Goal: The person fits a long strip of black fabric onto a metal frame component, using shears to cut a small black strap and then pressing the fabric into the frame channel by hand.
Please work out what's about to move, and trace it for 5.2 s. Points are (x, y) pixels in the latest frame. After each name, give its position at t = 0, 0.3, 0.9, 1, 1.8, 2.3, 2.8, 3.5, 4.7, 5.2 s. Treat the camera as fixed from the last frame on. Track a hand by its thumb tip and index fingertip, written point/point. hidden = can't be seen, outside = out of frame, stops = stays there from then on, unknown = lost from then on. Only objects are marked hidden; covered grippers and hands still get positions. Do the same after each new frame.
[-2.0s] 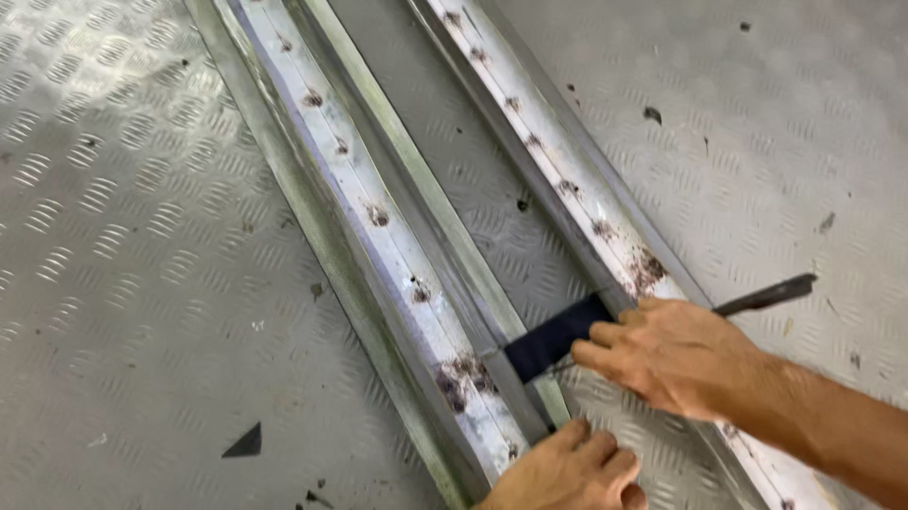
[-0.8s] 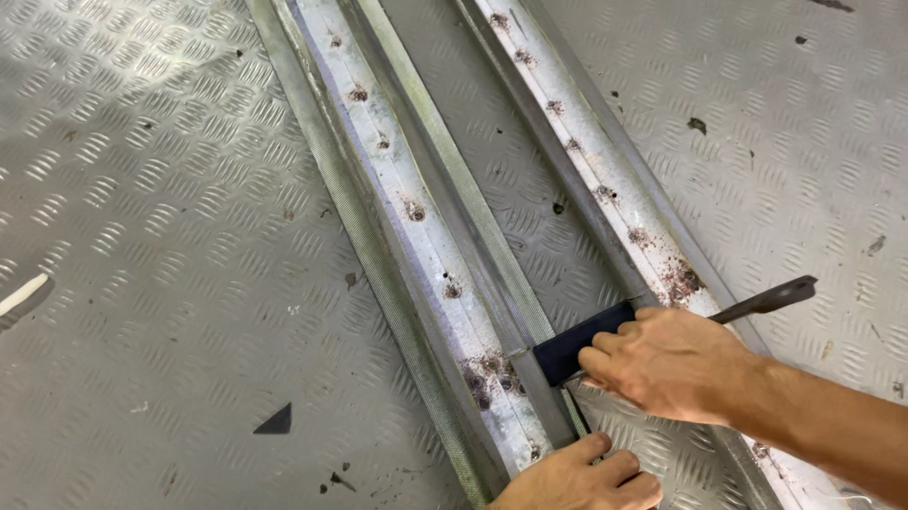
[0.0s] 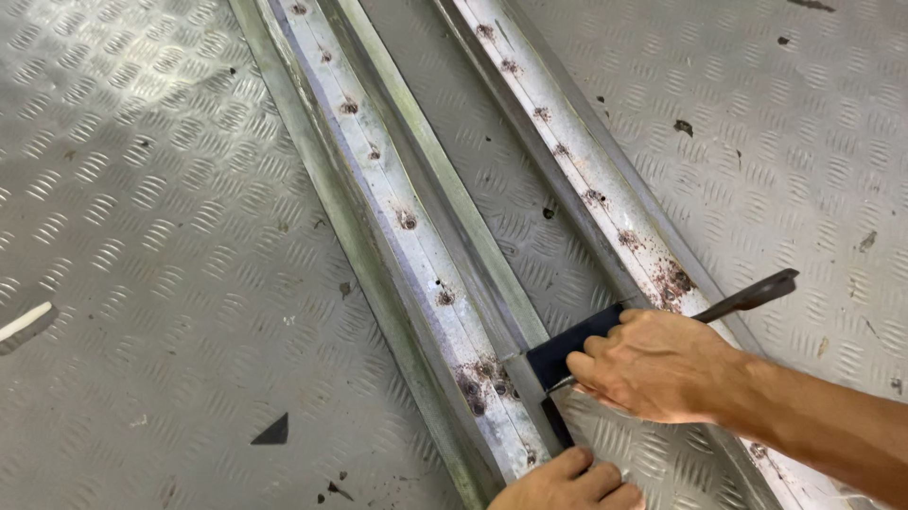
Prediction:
large dark metal shears: (705, 316) (774, 259) (679, 249) (675, 252) (674, 257) (673, 261) (673, 251) (664, 265) (712, 265) outside
long black fabric strip with pale backing: (563, 432) (571, 426) (541, 325) (541, 328) (540, 325) (539, 325) (541, 324) (540, 329) (537, 324) (604, 479)
left hand: (616, 509)/(616, 500) (539, 380)/(555, 352) (528, 331)/(535, 312) (528, 331)/(535, 310) (534, 320)/(540, 300) (531, 316)/(540, 299) (531, 319)/(537, 304) (540, 320)/(535, 308) (522, 322)/(529, 310) (519, 359)/(516, 334)
right hand: (596, 389)/(616, 372) (632, 327)/(633, 319) (601, 322)/(586, 316) (600, 323)/(583, 317) (585, 329)/(596, 317) (584, 332)/(596, 319) (591, 329)/(577, 318) (575, 336)/(593, 323) (606, 338)/(613, 318) outside/(672, 466)

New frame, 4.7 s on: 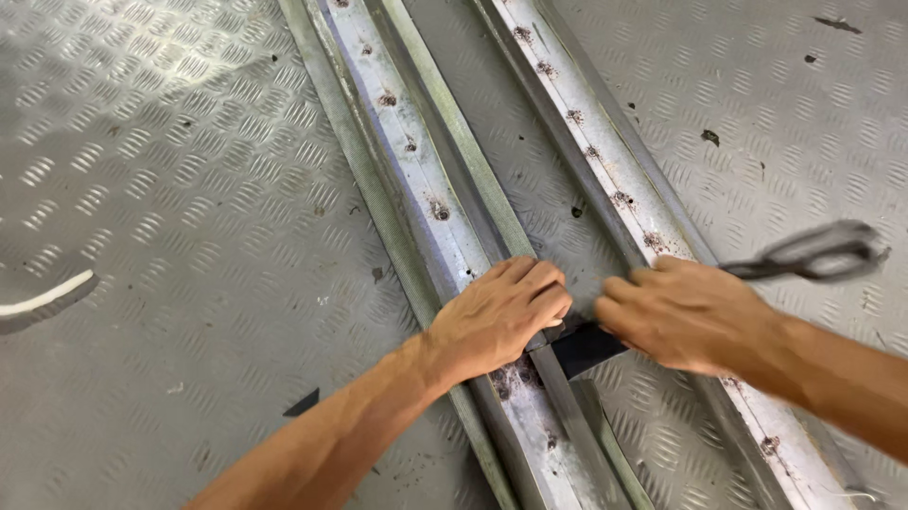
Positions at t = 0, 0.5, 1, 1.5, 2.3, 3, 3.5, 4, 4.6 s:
large dark metal shears: (733, 271) outside outside outside stops
long black fabric strip with pale backing: (560, 319) (622, 465) outside outside outside (578, 509) (590, 505) (577, 501) (576, 509)
left hand: (547, 316)/(554, 304) (547, 349)/(545, 325) outside (585, 495)/(602, 449) (473, 472)/(472, 445) (463, 509)/outside (464, 509)/outside (457, 509)/outside outside
right hand: (623, 336)/(631, 318) outside/(675, 464) (652, 509)/(656, 474) outside/(633, 500) (569, 493)/(576, 487) (568, 494)/(577, 491) (577, 485)/(582, 481) (567, 486)/(575, 483) (561, 495)/(573, 487)

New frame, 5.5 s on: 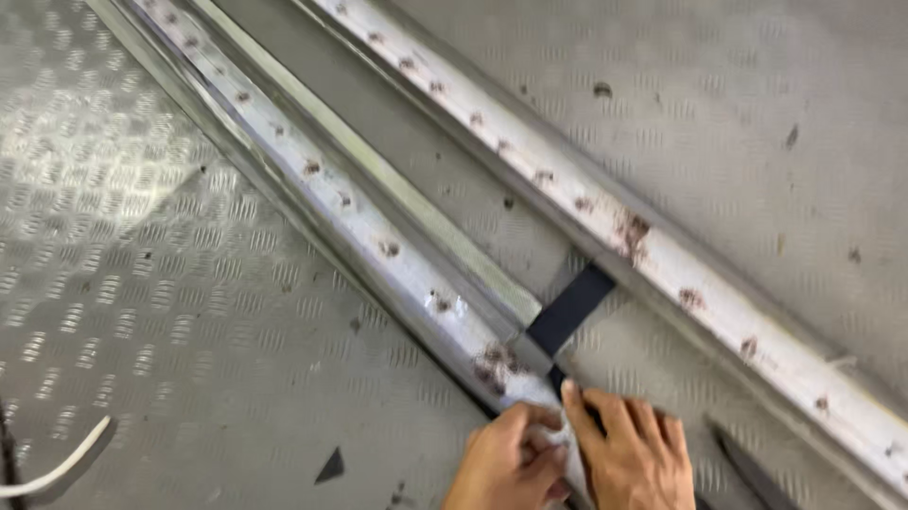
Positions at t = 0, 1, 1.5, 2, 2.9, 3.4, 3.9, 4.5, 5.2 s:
long black fabric strip with pale backing: (579, 397) (552, 381) (558, 385) (559, 405) (570, 427) (616, 475) (602, 461) (592, 456) (612, 465)
left hand: (558, 448)/(553, 426) (528, 390)/(521, 383) (545, 389)/(537, 383) (534, 391)/(518, 382) (525, 428)/(538, 388) outside/(549, 497) outside outside outside
right hand: (583, 426)/(568, 378) (568, 395)/(563, 376) (565, 393)/(571, 383) (560, 421)/(558, 391) (567, 458)/(583, 406) outside/(652, 491) outside outside outside

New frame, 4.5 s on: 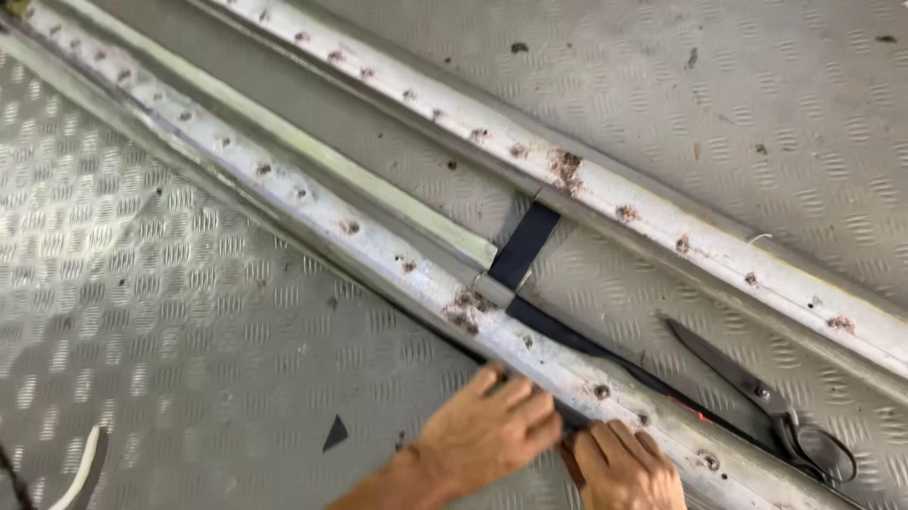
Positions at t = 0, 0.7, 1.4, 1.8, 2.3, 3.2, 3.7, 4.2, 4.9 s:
long black fabric strip with pale backing: (575, 343) (593, 346) (588, 340) (586, 334) (581, 326) (576, 321) (598, 335) (662, 372) (680, 382)
left hand: (534, 440)/(545, 419) (547, 415)/(552, 415) (577, 407)/(572, 386) (566, 380)/(572, 363) (493, 374)/(497, 346) (510, 350)/(511, 331) (520, 352)/(522, 341) (643, 392)/(637, 348) (672, 380)/(663, 368)
right hand: (573, 453)/(583, 444) (588, 444)/(590, 426) (605, 396)/(616, 384) (593, 403)/(601, 398) (541, 391)/(550, 367) (528, 356)/(546, 344) (581, 369)/(586, 359) (710, 402)/(715, 384) (675, 473)/(674, 472)

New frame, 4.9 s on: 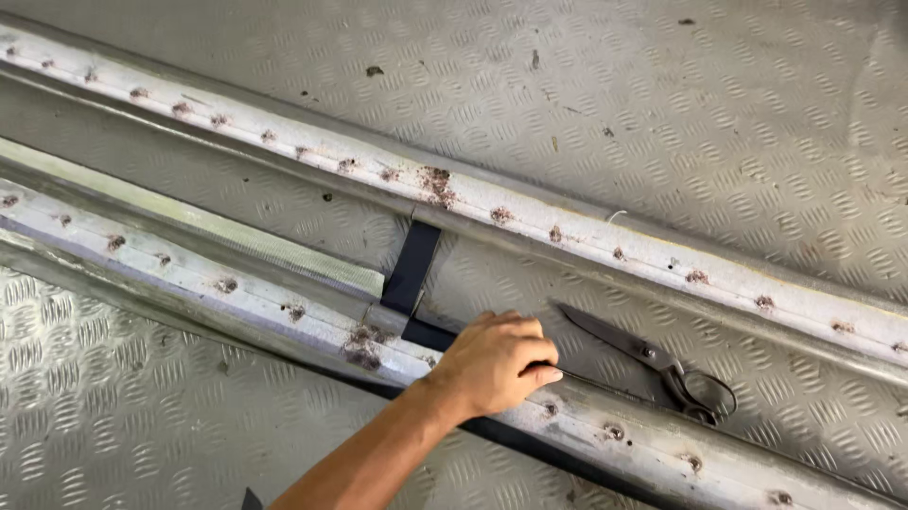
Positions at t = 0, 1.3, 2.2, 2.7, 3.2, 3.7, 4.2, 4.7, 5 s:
long black fabric strip with pale backing: (565, 377) (526, 367) (622, 413) (619, 410) (644, 425) (567, 392) (554, 386) (569, 392) (560, 394)
left hand: (557, 376)/(550, 366) (480, 400)/(508, 364) (604, 405)/(601, 402) (614, 420)/(594, 404) (602, 425)/(596, 392) (554, 412)/(556, 370) (558, 409)/(550, 378) (572, 402)/(546, 387) (560, 405)/(541, 381)
right hand: (581, 461)/(583, 458) (572, 416)/(547, 372) (639, 417)/(646, 407) (649, 454)/(637, 420) (690, 467)/(695, 416) (588, 429)/(591, 388) (578, 407)/(575, 391) (601, 430)/(585, 404) (581, 402)/(595, 404)

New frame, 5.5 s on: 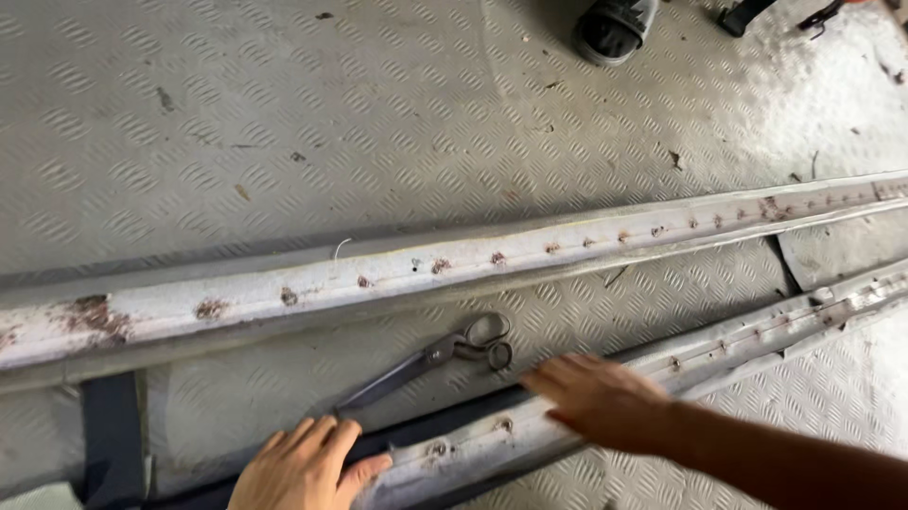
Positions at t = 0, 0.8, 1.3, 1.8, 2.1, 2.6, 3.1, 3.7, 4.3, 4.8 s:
long black fabric strip with pale backing: (433, 422) (575, 379) (590, 374) (604, 378) (608, 376) (606, 379) (580, 385) (550, 392) (542, 393) (540, 392)
left hand: (382, 465)/(349, 434) (565, 419)/(531, 379) (603, 389)/(576, 374) (587, 380)/(590, 377) (593, 390)/(595, 392) (602, 408)/(596, 404) (585, 399)/(558, 381) (548, 420)/(534, 379) (539, 414)/(529, 391) (522, 410)/(521, 402)
right hand: (548, 421)/(530, 381) (609, 390)/(594, 360) (607, 371)/(607, 364) (613, 371)/(617, 366) (621, 387)/(615, 366) (629, 396)/(611, 370) (597, 388)/(607, 376) (572, 411)/(563, 375) (561, 407)/(558, 389) (565, 404)/(559, 387)

